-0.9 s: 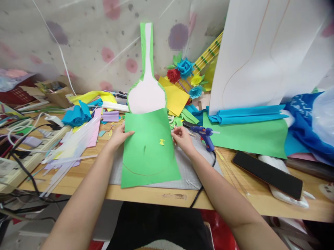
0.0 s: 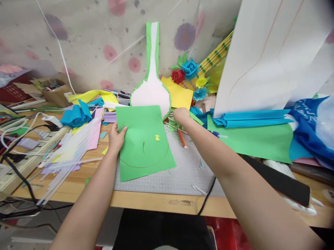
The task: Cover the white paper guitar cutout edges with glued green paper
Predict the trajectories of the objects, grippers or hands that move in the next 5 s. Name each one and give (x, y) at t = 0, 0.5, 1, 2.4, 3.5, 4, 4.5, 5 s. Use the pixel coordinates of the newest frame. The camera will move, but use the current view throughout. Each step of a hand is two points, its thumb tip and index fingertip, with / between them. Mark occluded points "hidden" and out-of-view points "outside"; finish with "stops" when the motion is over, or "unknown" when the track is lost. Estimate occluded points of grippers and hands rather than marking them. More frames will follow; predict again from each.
green paper sheet with drawn circle: (145, 142) (144, 143) (146, 145) (151, 143) (150, 144) (151, 145) (149, 146) (151, 150)
white-handled scissors: hidden (185, 118) (186, 124) hidden (184, 139) (184, 139) (185, 140) (187, 142)
small yellow paper scrap: (157, 138) (158, 137) (160, 141) (166, 141) (165, 144) (166, 143) (164, 146) (167, 153)
thin green paper sliver: (144, 147) (142, 147) (143, 150) (149, 151) (148, 153) (149, 152) (147, 154) (149, 158)
yellow paper sheet: (180, 96) (183, 103) stops
left hand: (127, 127)/(123, 122) (127, 127)/(124, 124) (131, 128)/(127, 124) (134, 127)/(130, 123) (134, 129)/(130, 124) (135, 129)/(131, 125) (135, 130)/(131, 125) (140, 132)/(136, 126)
right hand: (172, 117)/(172, 117) (184, 119)/(189, 119) (181, 131)/(187, 130) unknown

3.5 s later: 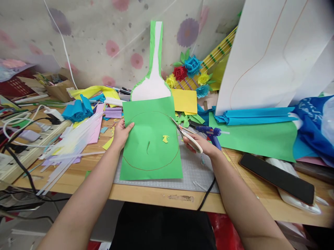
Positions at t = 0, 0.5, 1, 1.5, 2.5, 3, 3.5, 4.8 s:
green paper sheet with drawn circle: (151, 140) (152, 140) (149, 141) (152, 145) (153, 146) (151, 146) (150, 148) (156, 154)
small yellow paper scrap: (165, 139) (166, 139) (164, 141) (167, 148) (169, 148) (166, 149) (166, 151) (170, 161)
thin green paper sliver: (148, 147) (149, 147) (147, 148) (149, 153) (150, 153) (148, 154) (147, 155) (150, 161)
left hand: (135, 123)/(131, 119) (136, 124)/(132, 120) (136, 124)/(132, 120) (140, 126)/(137, 121) (141, 127)/(137, 121) (141, 127)/(137, 121) (140, 127)/(136, 121) (147, 131)/(144, 124)
right hand: (182, 138)/(188, 143) (182, 138)/(188, 144) (183, 139)/(189, 144) (184, 142)/(189, 146) (185, 140)/(190, 143) (185, 142)/(188, 144) stops

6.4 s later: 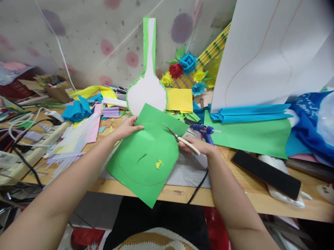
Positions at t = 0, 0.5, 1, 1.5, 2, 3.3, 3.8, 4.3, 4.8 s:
green paper sheet with drawn circle: (147, 152) (146, 153) (146, 153) (143, 154) (149, 156) (147, 157) (146, 157) (151, 159) (149, 159)
small yellow paper scrap: (159, 165) (157, 164) (156, 164) (153, 166) (156, 171) (153, 172) (149, 173) (154, 175) (150, 176)
left hand: (146, 128)/(146, 121) (146, 128)/(146, 121) (145, 129)/(146, 122) (145, 129)/(146, 122) (151, 131)/(153, 124) (152, 131)/(154, 123) (152, 131)/(153, 122) (158, 132)/(159, 121) (158, 133)/(158, 121)

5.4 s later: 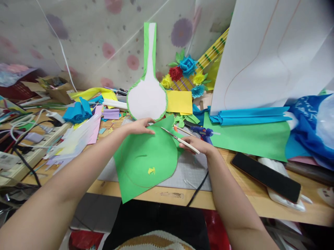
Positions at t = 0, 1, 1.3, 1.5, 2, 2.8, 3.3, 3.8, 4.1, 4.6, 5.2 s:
green paper sheet with drawn circle: (149, 155) (146, 156) (145, 156) (146, 155) (146, 157) (141, 158) (140, 159) (139, 159) (138, 159) (140, 160) (146, 148)
small yellow paper scrap: (151, 170) (144, 175) (143, 174) (141, 175) (142, 178) (139, 178) (137, 178) (135, 179) (133, 179) (136, 180) (151, 165)
thin green paper sliver: (141, 156) (137, 157) (136, 157) (136, 157) (136, 158) (133, 159) (132, 159) (130, 158) (130, 158) (131, 159) (140, 152)
left hand: (155, 134)/(155, 124) (155, 134)/(158, 125) (155, 135)/(159, 126) (154, 134)/(158, 125) (153, 135)/(157, 126) (153, 135)/(158, 126) (152, 136)/(157, 126) (152, 137)/(157, 126) (152, 137)/(158, 125) (155, 138)/(160, 125) (149, 126)/(151, 113)
right hand: (177, 146)/(185, 148) (176, 147)/(183, 148) (175, 147)/(182, 149) (175, 147)/(183, 149) (176, 147)/(183, 149) (172, 147)/(180, 150) (173, 148)/(182, 150) (174, 147)/(181, 150) (173, 147)/(181, 150) (172, 147)/(177, 150) (175, 141)/(181, 144)

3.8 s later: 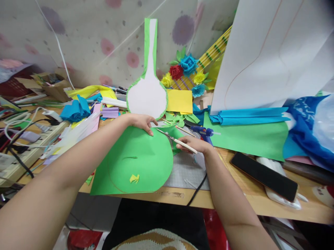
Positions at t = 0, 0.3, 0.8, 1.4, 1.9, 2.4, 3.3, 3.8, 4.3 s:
green paper sheet with drawn circle: (139, 158) (138, 159) (140, 159) (146, 147) (153, 124) (152, 123) (151, 110) (151, 115) (138, 105)
white-handled scissors: (176, 141) (176, 141) (176, 141) (180, 135) (186, 128) (190, 126) (181, 124) (180, 115) (177, 127)
small yellow paper scrap: (134, 178) (133, 179) (135, 180) (151, 165) (168, 133) (163, 157) stops
thin green paper sliver: (130, 158) (129, 158) (131, 159) (139, 151) (156, 143) (156, 148) (155, 155) stops
left hand: (153, 137)/(157, 125) (153, 137)/(158, 125) (156, 138)/(160, 124) (150, 125)/(151, 112) (136, 113)/(133, 110) (133, 122)/(132, 119) (152, 130)/(150, 128) (136, 132)/(137, 132) (134, 129)/(130, 130)
right hand: (174, 147)/(181, 150) (174, 147)/(181, 149) (172, 147)/(177, 150) (176, 141)/(182, 144) (174, 135)/(180, 134) (179, 132)/(184, 131) (165, 125)/(172, 127) (166, 123)/(175, 121) (172, 127)/(171, 131)

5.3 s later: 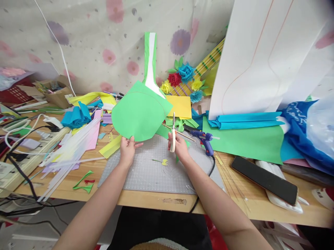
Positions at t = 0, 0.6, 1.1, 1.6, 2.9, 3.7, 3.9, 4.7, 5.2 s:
green paper sheet with drawn circle: (139, 115) (143, 113) (146, 114) (146, 114) (145, 116) (143, 117) (143, 116) (148, 117) (149, 117)
right hand: (169, 133)/(169, 140) (168, 134)/(165, 141) (170, 133)/(166, 140) (171, 133)/(167, 140) (170, 133)/(170, 141) (170, 134)/(172, 142) (170, 134)/(172, 142) (178, 133)/(171, 141) (178, 132)/(171, 138)

